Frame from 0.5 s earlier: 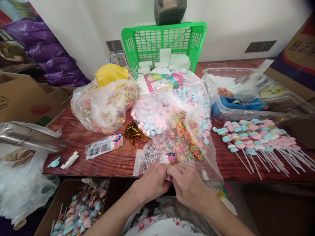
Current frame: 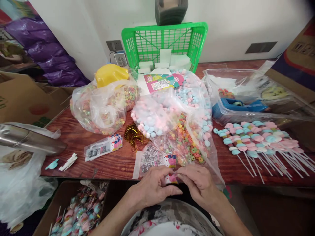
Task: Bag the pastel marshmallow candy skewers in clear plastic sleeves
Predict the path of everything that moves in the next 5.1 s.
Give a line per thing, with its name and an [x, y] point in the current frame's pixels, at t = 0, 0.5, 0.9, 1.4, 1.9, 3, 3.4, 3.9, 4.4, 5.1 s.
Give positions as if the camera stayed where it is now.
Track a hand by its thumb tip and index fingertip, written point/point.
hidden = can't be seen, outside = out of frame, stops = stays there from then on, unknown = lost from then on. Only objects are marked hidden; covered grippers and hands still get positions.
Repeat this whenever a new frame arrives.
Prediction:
pastel marshmallow skewer: [168, 180] [168, 176] [167, 172] [167, 176] [162, 185] [156, 200] [150, 187] [145, 173] [123, 176] [130, 174]
clear printed plastic sleeve: [170, 179] [168, 176] [167, 172] [167, 176] [161, 186] [156, 200] [150, 187] [145, 173] [123, 177] [130, 176]
left hand: [181, 192]/[178, 180] [173, 175]/[166, 187] [169, 168]/[167, 172] [170, 166]/[173, 177] [172, 170]/[166, 183] [171, 188]/[166, 198] [170, 193]/[171, 199] [147, 171]/[146, 182] [126, 162]/[128, 171] [134, 160]/[139, 165]
right hand: [182, 175]/[175, 176] [178, 174]/[176, 156] [172, 171]/[174, 162] [176, 167]/[175, 175] [181, 172]/[173, 166] [178, 186]/[173, 190] [172, 184]/[178, 194] [154, 147]/[151, 148] [139, 140]/[139, 142] [144, 144]/[145, 147]

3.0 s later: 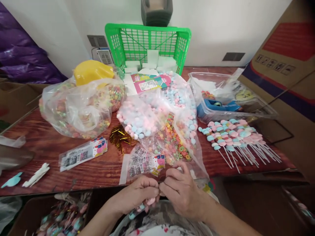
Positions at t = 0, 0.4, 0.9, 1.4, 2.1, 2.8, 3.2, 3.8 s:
pastel marshmallow skewer: [145, 205] [139, 192] [133, 178] [108, 183] [116, 180] [128, 182] [129, 180] [131, 186]
clear printed plastic sleeve: [145, 205] [139, 192] [133, 178] [107, 185] [115, 183] [128, 182] [129, 180] [131, 187]
gold twist tie: hidden hidden hidden hidden hidden [125, 139] [124, 141] [136, 152]
left hand: [160, 190]/[155, 201] [159, 195]/[161, 201] [135, 174]/[134, 186] [112, 168]/[114, 177] [121, 165]/[126, 169] [133, 178]/[133, 188] [133, 177]/[134, 186] [136, 171]/[139, 177]
right hand: [167, 187]/[162, 191] [162, 186]/[167, 195] [143, 149]/[139, 151] [127, 143]/[127, 145] [131, 147]/[133, 149] [127, 145]/[127, 147] [126, 139]/[125, 142] [142, 158]/[136, 158]

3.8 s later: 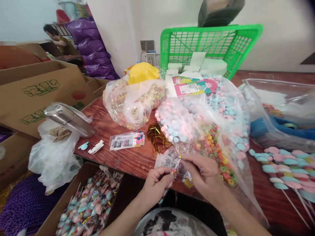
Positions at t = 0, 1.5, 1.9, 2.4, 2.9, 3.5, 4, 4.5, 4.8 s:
pastel marshmallow skewer: [168, 186] [182, 189] [189, 190] [174, 229] [167, 231] [180, 223] [193, 217] [192, 214] [198, 202]
clear printed plastic sleeve: [167, 187] [182, 189] [189, 190] [173, 229] [165, 229] [179, 223] [193, 217] [192, 214] [192, 196]
gold twist tie: [180, 155] [179, 181] [187, 188] [194, 218] [191, 204] [187, 190] [193, 205] [196, 195] [198, 189]
left hand: [175, 173]/[174, 180] [188, 188]/[185, 199] [193, 197]/[192, 204] outside outside [187, 197]/[196, 191] outside/[215, 190] [199, 228]/[218, 195] [193, 197]/[216, 182]
right hand: [185, 163]/[179, 162] [188, 190]/[189, 199] [189, 191]/[193, 199] outside outside [195, 199]/[192, 201] [204, 226]/[193, 218] [205, 224]/[196, 220] [202, 197]/[192, 196]

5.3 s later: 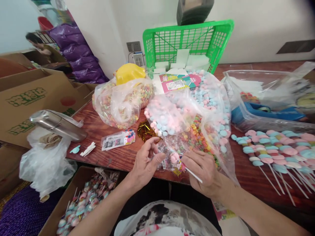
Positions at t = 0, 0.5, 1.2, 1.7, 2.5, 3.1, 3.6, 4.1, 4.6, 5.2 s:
pastel marshmallow skewer: [173, 157] [171, 153] [166, 163] [151, 196] hidden hidden hidden hidden hidden hidden
clear printed plastic sleeve: [172, 157] [170, 154] [166, 163] [150, 198] hidden hidden hidden hidden hidden hidden
gold twist tie: [179, 164] [178, 150] [168, 168] [161, 166] hidden hidden hidden hidden hidden hidden
pastel marshmallow skewer: hidden hidden hidden hidden hidden hidden hidden [254, 145] [235, 154] [211, 164]
clear printed plastic sleeve: hidden hidden hidden hidden [168, 162] [171, 150] [171, 148] [169, 151] [169, 151] [169, 154]
left hand: [164, 153]/[160, 138] [177, 173]/[182, 165] [152, 151]/[170, 172] [159, 180]/[162, 156] unknown
right hand: [190, 166]/[180, 167] [182, 155]/[180, 164] [179, 171]/[170, 172] [171, 174]/[162, 174] [168, 189]/[167, 198] [250, 177]/[245, 171] [270, 167]/[269, 170] [285, 168]/[280, 167] unknown

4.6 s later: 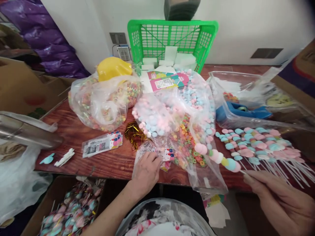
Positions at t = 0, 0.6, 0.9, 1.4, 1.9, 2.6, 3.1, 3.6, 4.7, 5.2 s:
pastel marshmallow skewer: [219, 153] [199, 165] [197, 177] [186, 174] [195, 166] [177, 170] [173, 169] [174, 179] [163, 181] [170, 178]
clear printed plastic sleeve: [158, 154] [159, 157] [159, 158] [160, 157] [158, 157] [159, 160] [163, 164] [174, 177] hidden [168, 179]
left hand: [159, 162]/[162, 162] [160, 162]/[160, 167] [159, 164]/[160, 169] [160, 164]/[162, 166] [160, 161]/[157, 165] [162, 164]/[159, 167] [166, 170]/[170, 160] [173, 178]/[173, 178] [170, 174]/[178, 167] [179, 191]/[175, 163]

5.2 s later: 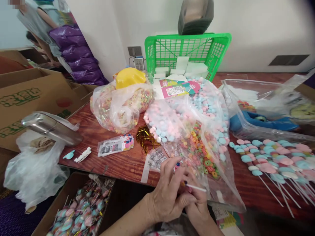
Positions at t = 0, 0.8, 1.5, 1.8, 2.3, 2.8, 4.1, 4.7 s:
pastel marshmallow skewer: [181, 184] [170, 187] [164, 209] [161, 200] [148, 185] [139, 173] [158, 182] [162, 182]
clear printed plastic sleeve: [180, 184] [170, 187] [164, 209] [161, 200] [148, 185] [139, 174] [158, 182] [162, 182]
left hand: [191, 199]/[187, 168] [176, 175]/[177, 184] [182, 196]/[177, 206] [175, 182]/[172, 193] [162, 180]/[164, 188] [140, 168]/[140, 180] [165, 171]/[163, 179] [166, 171]/[166, 181]
right hand: [184, 189]/[176, 176] [182, 172]/[175, 165] [183, 186]/[181, 190] [181, 183]/[170, 178] [168, 169]/[171, 179] unknown

